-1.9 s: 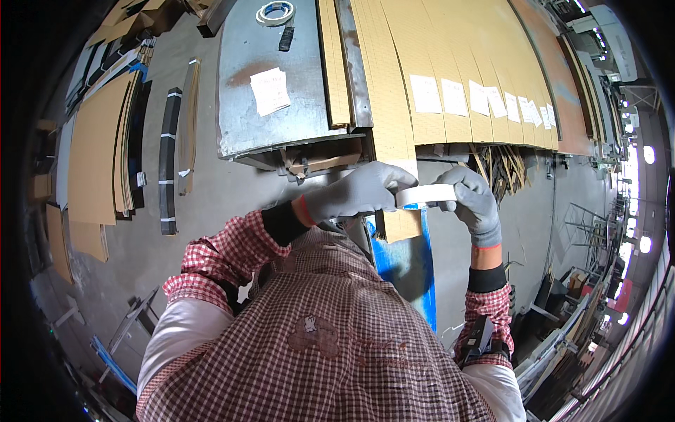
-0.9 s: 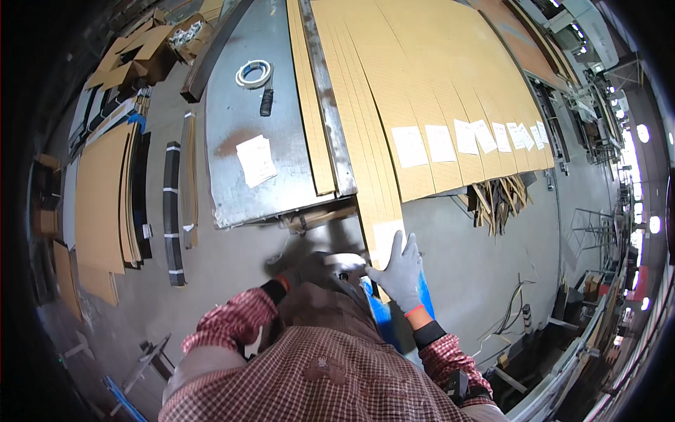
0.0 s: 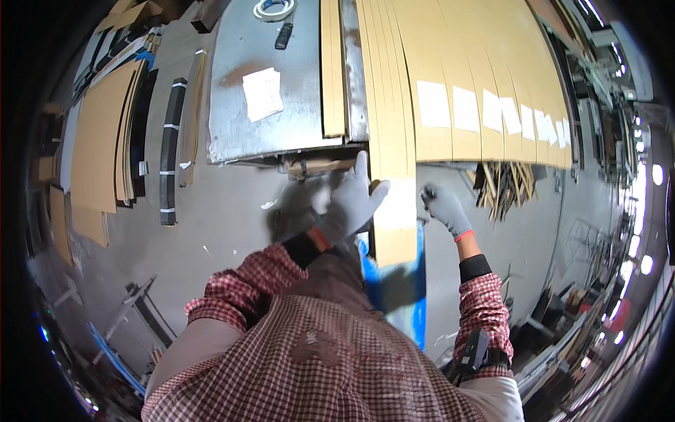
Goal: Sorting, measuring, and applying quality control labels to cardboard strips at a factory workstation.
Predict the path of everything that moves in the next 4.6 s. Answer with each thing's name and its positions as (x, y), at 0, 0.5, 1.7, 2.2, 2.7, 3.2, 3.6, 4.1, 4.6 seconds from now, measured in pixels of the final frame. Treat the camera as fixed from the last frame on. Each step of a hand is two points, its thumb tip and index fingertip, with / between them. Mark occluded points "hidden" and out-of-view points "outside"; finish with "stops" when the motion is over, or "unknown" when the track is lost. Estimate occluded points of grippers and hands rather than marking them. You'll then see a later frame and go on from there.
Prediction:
white masking tape roll: hidden hidden (397, 197) (415, 179) (433, 258) (385, 253) (361, 244) (339, 236) hidden
bundle of cardboard strips with label: (389, 116) (389, 116) (385, 81) (392, 134) (401, 186) (412, 187) (412, 187) (400, 180) (398, 280)
left hand: (382, 185)/(363, 154) (383, 227)/(385, 220) (383, 204)/(393, 194) (406, 197)/(413, 178) (390, 277)/(380, 246) (386, 259)/(382, 208) (372, 242)/(377, 231) (356, 240)/(371, 230) (408, 234)/(416, 204)
right hand: (421, 201)/(421, 199) (377, 240)/(361, 220) (383, 196)/(402, 177) (422, 181)/(423, 179) (434, 252)/(427, 252) (395, 264)/(377, 250) (414, 210)/(411, 205) (380, 230)/(416, 204) (420, 221)/(420, 214)

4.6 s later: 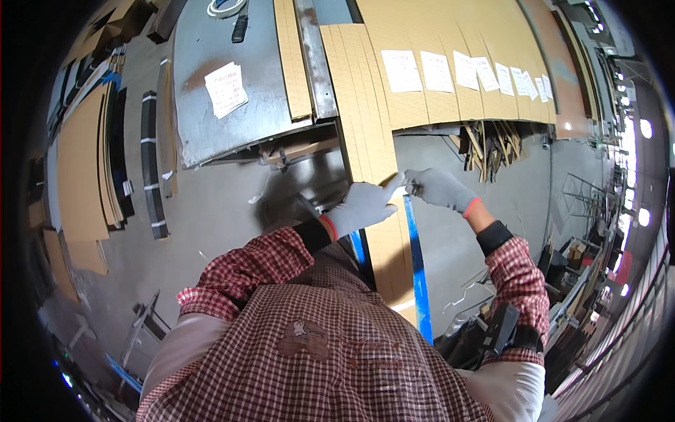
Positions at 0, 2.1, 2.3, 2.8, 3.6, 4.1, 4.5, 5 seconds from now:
white masking tape roll: hidden hidden hidden (420, 205) (432, 239) (429, 157) (419, 140) (408, 121)
bundle of cardboard strips with label: (372, 158) (372, 158) (372, 158) (372, 158) (391, 251) (380, 207) (367, 114) outside
left hand: (394, 209)/(397, 177) (369, 209)/(370, 190) (361, 210)/(368, 202) (406, 209)/(409, 198) (361, 140)/(369, 121) (303, 115)/(307, 107) (301, 119)/(303, 87) (304, 119)/(309, 87)
right hand: (404, 194)/(403, 187) (392, 198)/(383, 189) (386, 196)/(407, 168) (392, 219)/(408, 193) (388, 243)/(420, 216) (366, 173)/(404, 145) (368, 291)/(402, 271) (347, 131)/(382, 113)

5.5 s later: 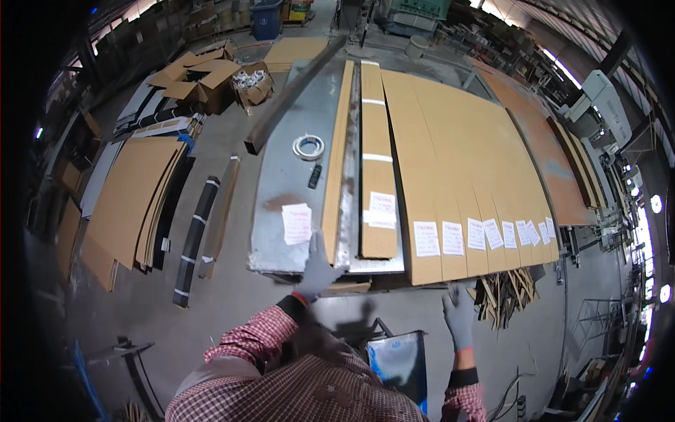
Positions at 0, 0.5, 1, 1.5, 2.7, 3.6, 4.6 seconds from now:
white masking tape roll: (455, 295) (440, 293) (425, 291) (436, 309) hidden hidden hidden
bundle of cardboard strips with label: (411, 158) (411, 158) (416, 177) (419, 180) (426, 253) stops
blue-topped metal stand: (400, 375) (434, 369) (456, 342) stops
left hand: (345, 266)/(319, 233) (344, 272)/(326, 235) (424, 264)/(423, 267) (418, 290)/(422, 291) (407, 327)/(408, 325) (438, 316)/(436, 308) (396, 321)/(397, 319)
right hand: (441, 298)/(446, 292) (439, 350)/(444, 350) (439, 268)/(431, 270) (440, 289)/(438, 290) (445, 308)/(462, 298) (454, 317)/(451, 315) (423, 316)/(442, 296)

